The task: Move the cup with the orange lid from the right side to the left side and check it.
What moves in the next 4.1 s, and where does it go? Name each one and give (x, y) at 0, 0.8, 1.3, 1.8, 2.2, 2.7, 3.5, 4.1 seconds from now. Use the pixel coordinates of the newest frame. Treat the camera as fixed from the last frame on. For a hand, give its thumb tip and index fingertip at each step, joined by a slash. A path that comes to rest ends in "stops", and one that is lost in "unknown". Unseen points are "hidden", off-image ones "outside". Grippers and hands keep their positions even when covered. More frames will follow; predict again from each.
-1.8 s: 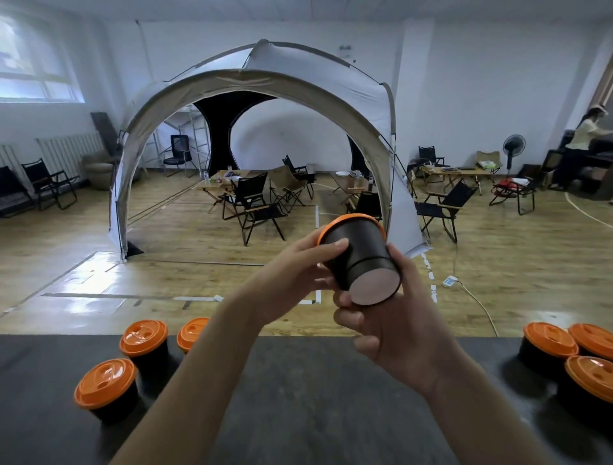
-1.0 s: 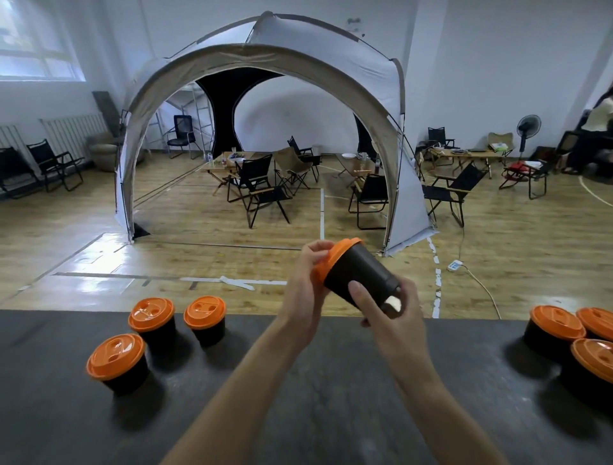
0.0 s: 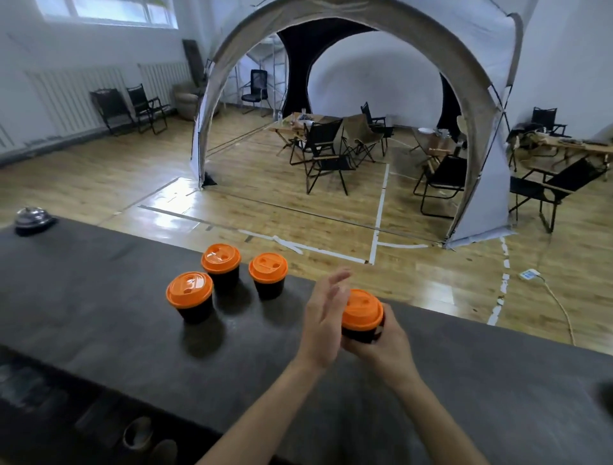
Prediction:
black paper cup with orange lid: (361, 316) (308, 284) (303, 283) stops
glossy translucent dark cup with orange lid: outside outside outside outside outside (542, 382) (498, 394) (519, 407)
black paper cup with orange lid: outside outside outside outside outside (429, 335) (397, 344) (397, 344)
left hand: (343, 287)/(352, 275) (301, 330)/(307, 327) (460, 374)/(458, 360) outside outside (453, 357)/(440, 318) (507, 390)/(497, 357) (492, 373)/(514, 394)
right hand: (335, 344)/(360, 306) (303, 314)/(330, 277) (502, 369)/(529, 344) outside outside (535, 399)/(568, 387) (473, 420)/(508, 373) (518, 439)/(536, 395)

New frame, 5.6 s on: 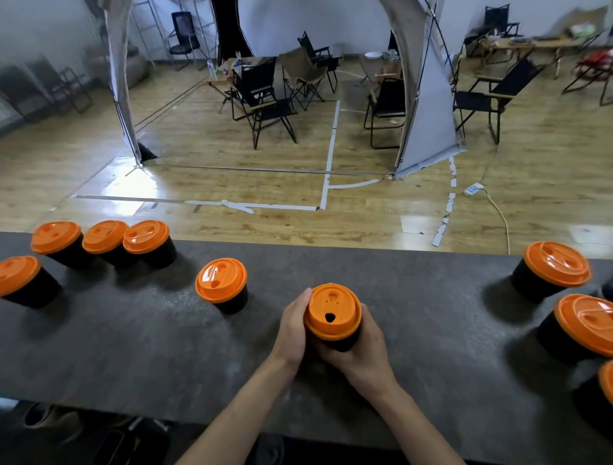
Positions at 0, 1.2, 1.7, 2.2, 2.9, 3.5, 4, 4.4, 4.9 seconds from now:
left hand: (310, 288)/(335, 299) (310, 289)/(332, 282) (311, 291)/(330, 283) (311, 287)/(332, 281) (311, 282)/(332, 280) (308, 280)/(334, 285) (310, 285)/(332, 283) (306, 279)/(334, 284) (306, 284)/(333, 298)
right hand: (312, 346)/(335, 301) (310, 349)/(331, 302) (310, 347)/(338, 301) (311, 350)/(333, 300) (314, 351)/(346, 289) (312, 343)/(345, 293) (309, 344)/(338, 295) (310, 343)/(342, 296) (317, 346)/(346, 303)

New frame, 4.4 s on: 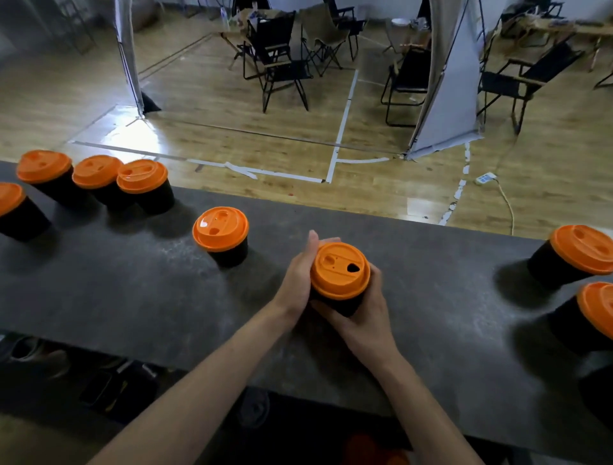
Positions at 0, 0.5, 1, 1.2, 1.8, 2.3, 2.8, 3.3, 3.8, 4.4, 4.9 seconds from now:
glossy translucent dark cup with orange lid: (340, 277) (342, 277) (380, 159) (416, 33) outside hidden hidden hidden hidden hidden hidden
left hand: (313, 236)/(342, 247) (313, 242)/(341, 260) (380, 139)/(369, 126) outside/(401, 0) outside unknown
right hand: (311, 303)/(351, 258) (318, 308)/(353, 267) (415, 138)/(347, 174) outside/(369, 48) unknown

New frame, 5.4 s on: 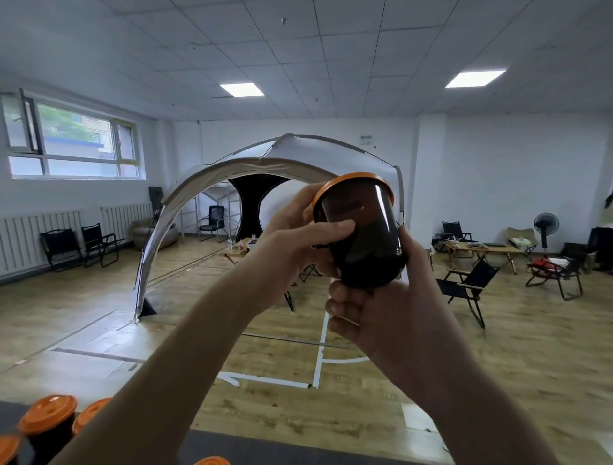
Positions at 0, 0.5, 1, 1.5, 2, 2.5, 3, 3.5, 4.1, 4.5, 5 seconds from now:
glossy translucent dark cup with orange lid: (360, 230) (340, 238) (321, 237) (293, 244) (217, 338) outside outside stops
black paper cup with orange lid: (212, 461) (212, 461) (212, 461) (212, 461) (212, 461) (212, 461) (212, 461) (212, 461) outside outside outside
left hand: (345, 226)/(351, 197) (331, 234)/(329, 199) (304, 230)/(307, 202) (275, 225)/(292, 203) (210, 342)/(217, 287) outside/(100, 458) outside/(46, 446) outside outside outside outside
right hand: (393, 226)/(315, 266) (393, 232)/(307, 270) (366, 230)/(279, 266) (322, 242)/(268, 266) (180, 386)/(226, 344) outside outside outside/(218, 439) outside outside outside

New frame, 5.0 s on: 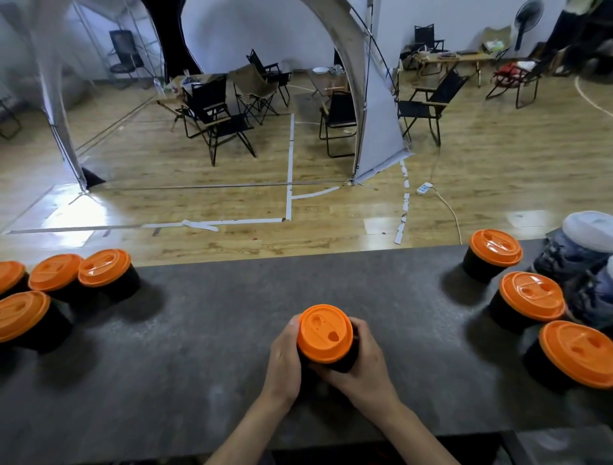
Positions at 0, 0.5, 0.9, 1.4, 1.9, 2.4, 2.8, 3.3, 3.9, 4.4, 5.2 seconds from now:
left hand: (292, 316)/(321, 323) (305, 309)/(330, 309) (311, 309)/(335, 310) (311, 309)/(333, 309) (309, 311)/(331, 308) (307, 312)/(330, 309) (309, 313)/(332, 309) (312, 310)/(334, 311) (312, 312)/(335, 313) (310, 311)/(333, 313) (313, 306)/(336, 309)
right hand: (309, 366)/(335, 321) (312, 368)/(335, 317) (314, 371)/(336, 320) (317, 372)/(336, 319) (315, 373)/(330, 322) (313, 376)/(326, 323) (315, 375)/(328, 327) (318, 376)/(331, 323) (307, 383)/(331, 321) (306, 379)/(331, 319) (310, 371)/(328, 320)

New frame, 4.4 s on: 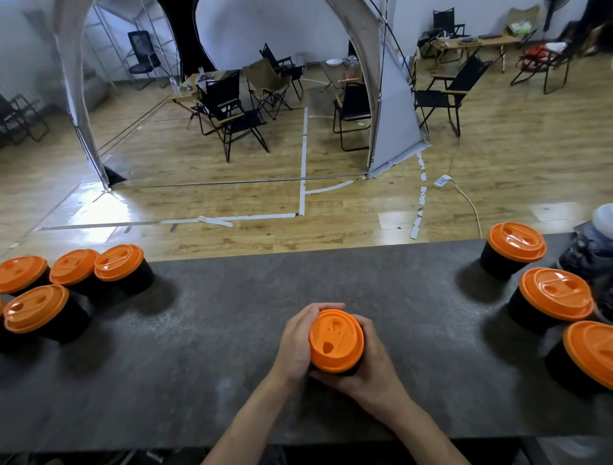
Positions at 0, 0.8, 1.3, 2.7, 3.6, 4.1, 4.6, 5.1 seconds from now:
black paper cup with orange lid: (336, 342) (337, 342) (335, 339) (321, 68) outside hidden hidden hidden
left hand: (317, 307)/(341, 310) (319, 302)/(343, 305) (314, 303)/(340, 303) (325, 51)/(314, 15) unknown
right hand: (312, 376)/(339, 316) (316, 368)/(335, 316) (314, 370)/(339, 310) (340, 47)/(312, 95) unknown

